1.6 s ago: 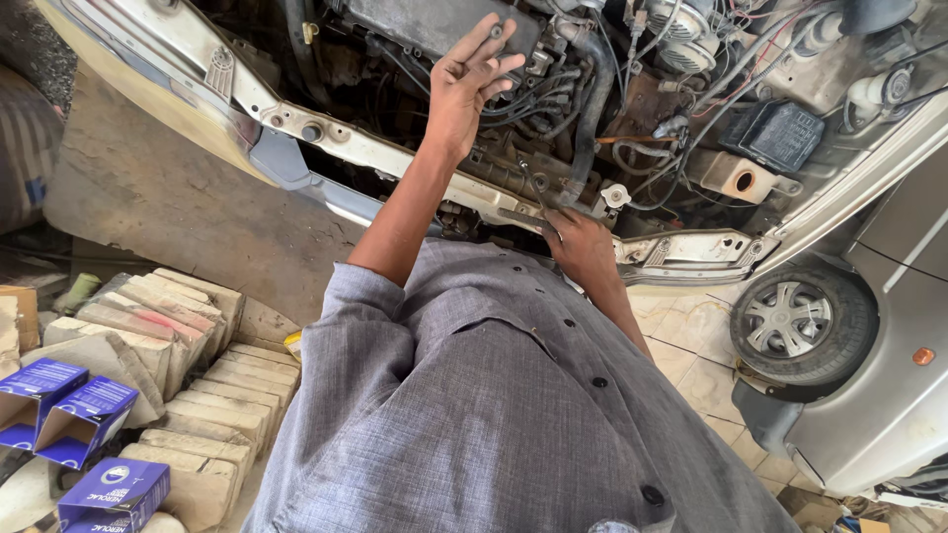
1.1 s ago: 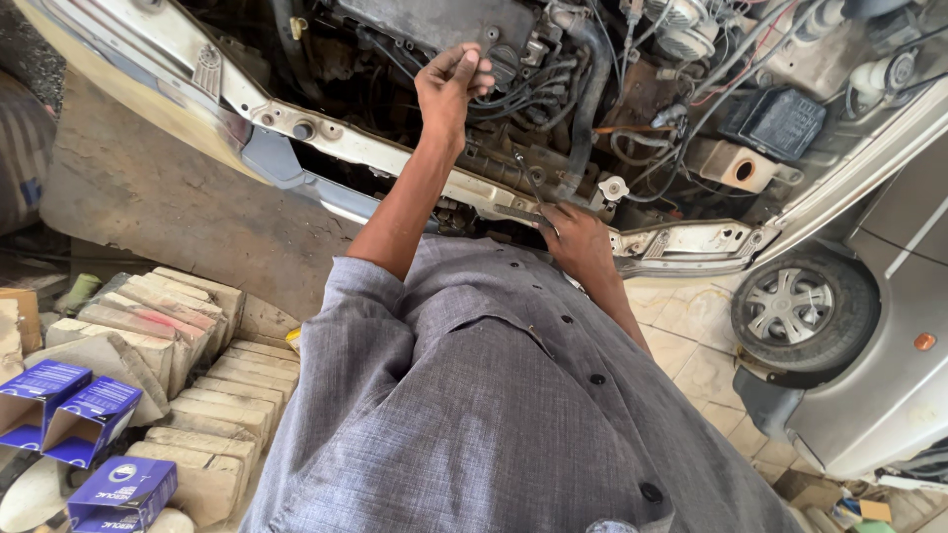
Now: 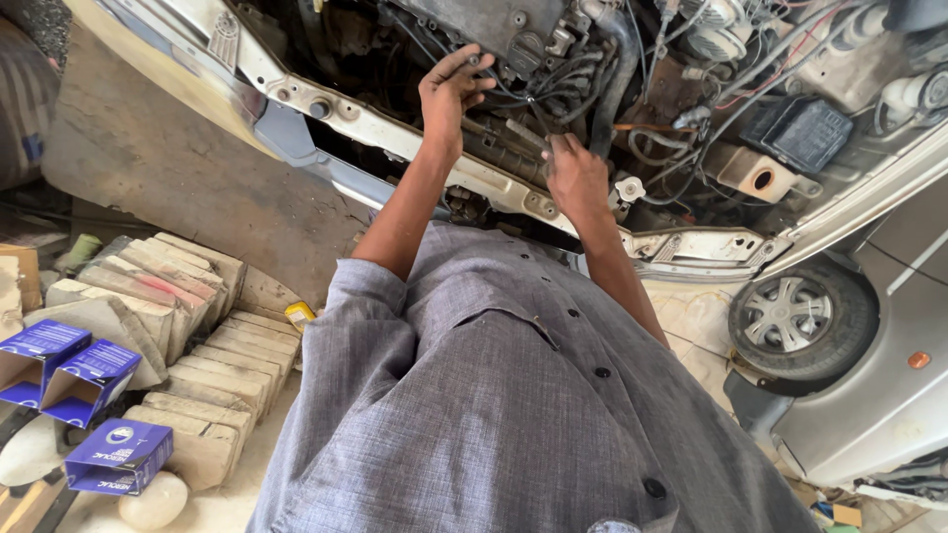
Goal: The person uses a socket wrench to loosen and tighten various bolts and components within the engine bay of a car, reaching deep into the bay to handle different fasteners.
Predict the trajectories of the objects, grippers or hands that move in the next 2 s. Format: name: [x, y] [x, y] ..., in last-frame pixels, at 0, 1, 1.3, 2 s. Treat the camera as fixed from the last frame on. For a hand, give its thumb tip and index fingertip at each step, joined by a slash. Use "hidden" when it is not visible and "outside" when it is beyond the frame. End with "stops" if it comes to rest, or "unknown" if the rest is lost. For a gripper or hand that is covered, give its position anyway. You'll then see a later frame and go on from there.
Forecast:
thin dark T-handle socket wrench: [542, 127] [545, 159] [541, 159] [544, 184]
left hand: [465, 78]/[475, 48] [471, 69]/[478, 58] [472, 72]/[482, 62] [500, 61]/[511, 51]
right hand: [549, 156]/[549, 141] [562, 194]/[570, 198] [555, 200]/[566, 195] [545, 227]/[558, 221]

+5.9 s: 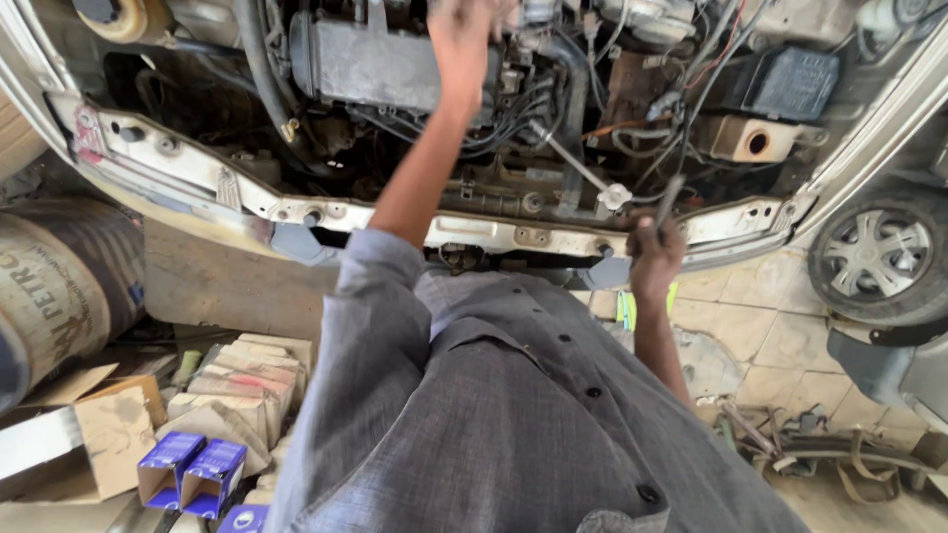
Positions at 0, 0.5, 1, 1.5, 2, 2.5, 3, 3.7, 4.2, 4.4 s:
chrome T-handle socket wrench: [590, 175] [596, 170] [587, 169] [594, 153] outside outside outside hidden hidden hidden
small dark bolt: hidden [500, 97] [498, 107] [476, 116] [448, 160] [439, 171] [456, 166] [503, 168] [524, 120] hidden
left hand: outside [500, 110]/[500, 75] [508, 113]/[507, 80] [489, 111]/[485, 97] [455, 155]/[456, 145] [448, 167]/[450, 156] [465, 166]/[467, 151] [499, 188]/[495, 168] [503, 196]/[495, 194] [500, 196]/[492, 197]
right hand: [647, 217]/[635, 217] [685, 231]/[667, 230] [681, 235]/[663, 235] [691, 215]/[671, 214] outside unknown

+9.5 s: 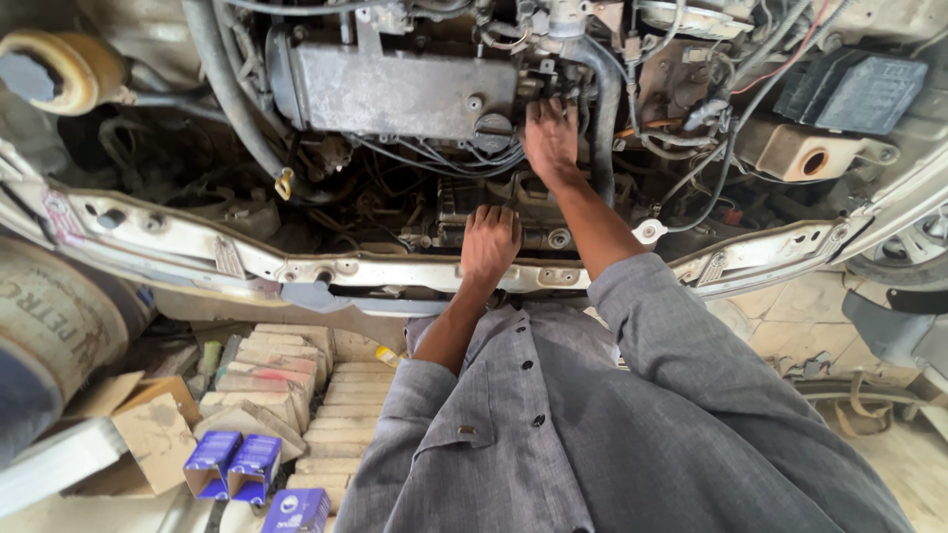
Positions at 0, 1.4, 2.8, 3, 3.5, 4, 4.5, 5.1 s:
left hand: [515, 215]/[508, 220] [513, 215]/[506, 221] [531, 190]/[519, 187] [529, 175]/[518, 169] [521, 179]/[516, 171] [520, 180]/[516, 168] [519, 177]/[517, 163] [531, 170]/[532, 154]
right hand: [524, 131]/[533, 111] [527, 132]/[528, 109] outside outside outside outside outside outside

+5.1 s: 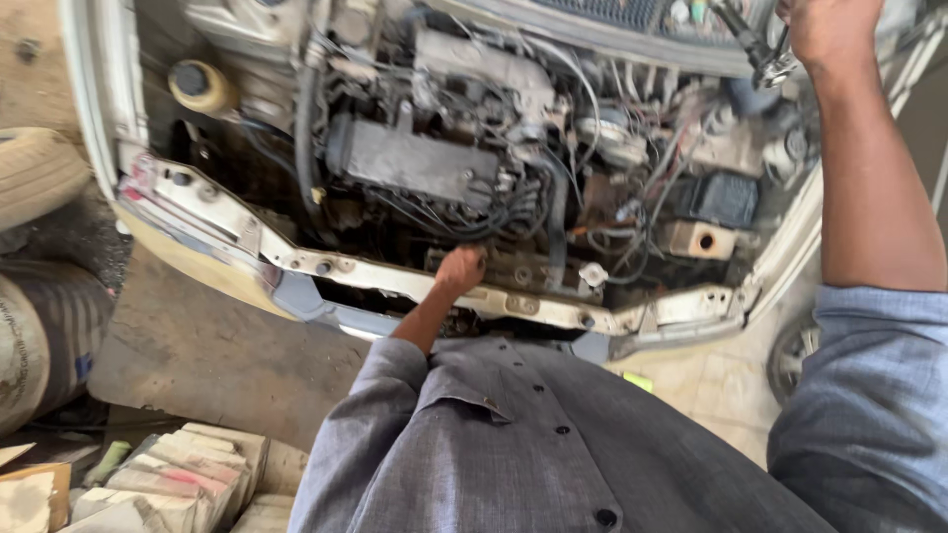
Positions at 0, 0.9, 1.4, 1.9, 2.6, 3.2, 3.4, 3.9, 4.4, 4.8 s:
ratchet wrench with black grip: [782, 52] [608, 276] [571, 284] [555, 286] [552, 284] [556, 302] [554, 299] [585, 214] [571, 204] [570, 205]
left hand: [485, 259]/[486, 248] [565, 276]/[561, 271] [546, 224]/[537, 243] [544, 233]/[534, 250] [545, 237]/[525, 255] [540, 286]/[543, 274] [541, 295]/[542, 272] [502, 291]/[494, 275] [506, 292]/[496, 286] [507, 294]/[496, 290]
right hand: outside/[814, 4] [674, 254]/[675, 248] [609, 321]/[621, 325] [547, 303]/[555, 260] [555, 306]/[546, 273] [532, 313]/[547, 278] [521, 299]/[530, 280] [531, 227]/[525, 208] [518, 214]/[513, 195] [518, 220]/[516, 199]

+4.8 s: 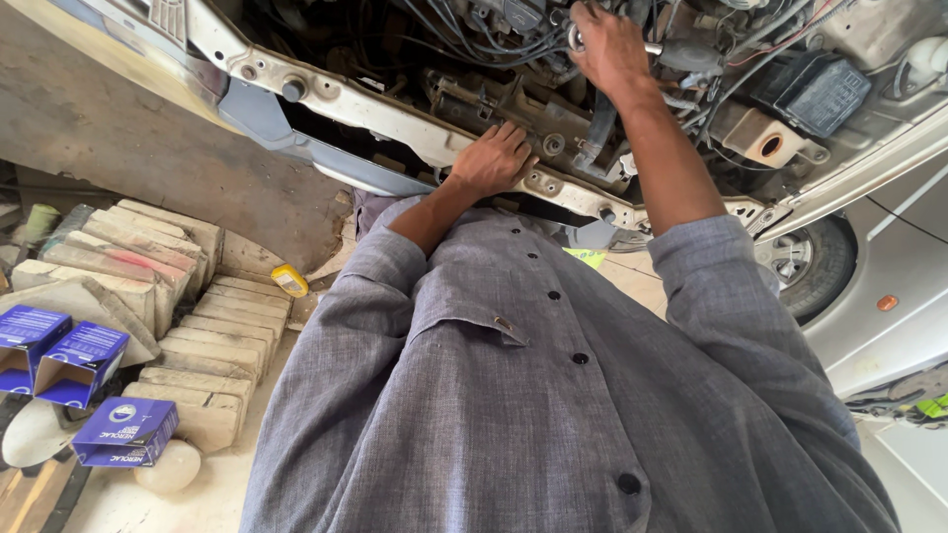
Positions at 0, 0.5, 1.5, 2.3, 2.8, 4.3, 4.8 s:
ratchet wrench with black grip: [650, 49] [639, 66] [562, 76] [552, 51] [562, 93] [370, 223] [331, 163]
left hand: [535, 163]/[521, 152] [533, 163]/[520, 152] [531, 137]/[523, 105] [490, 81]/[490, 49] [514, 138]/[508, 115] [369, 267]/[365, 249] [340, 207]/[342, 201]
right hand: [572, 52]/[582, 17] [574, 28]/[584, 12] [588, 29]/[604, 3] [590, 60]/[601, 8] [624, 60]/[619, 42] unknown

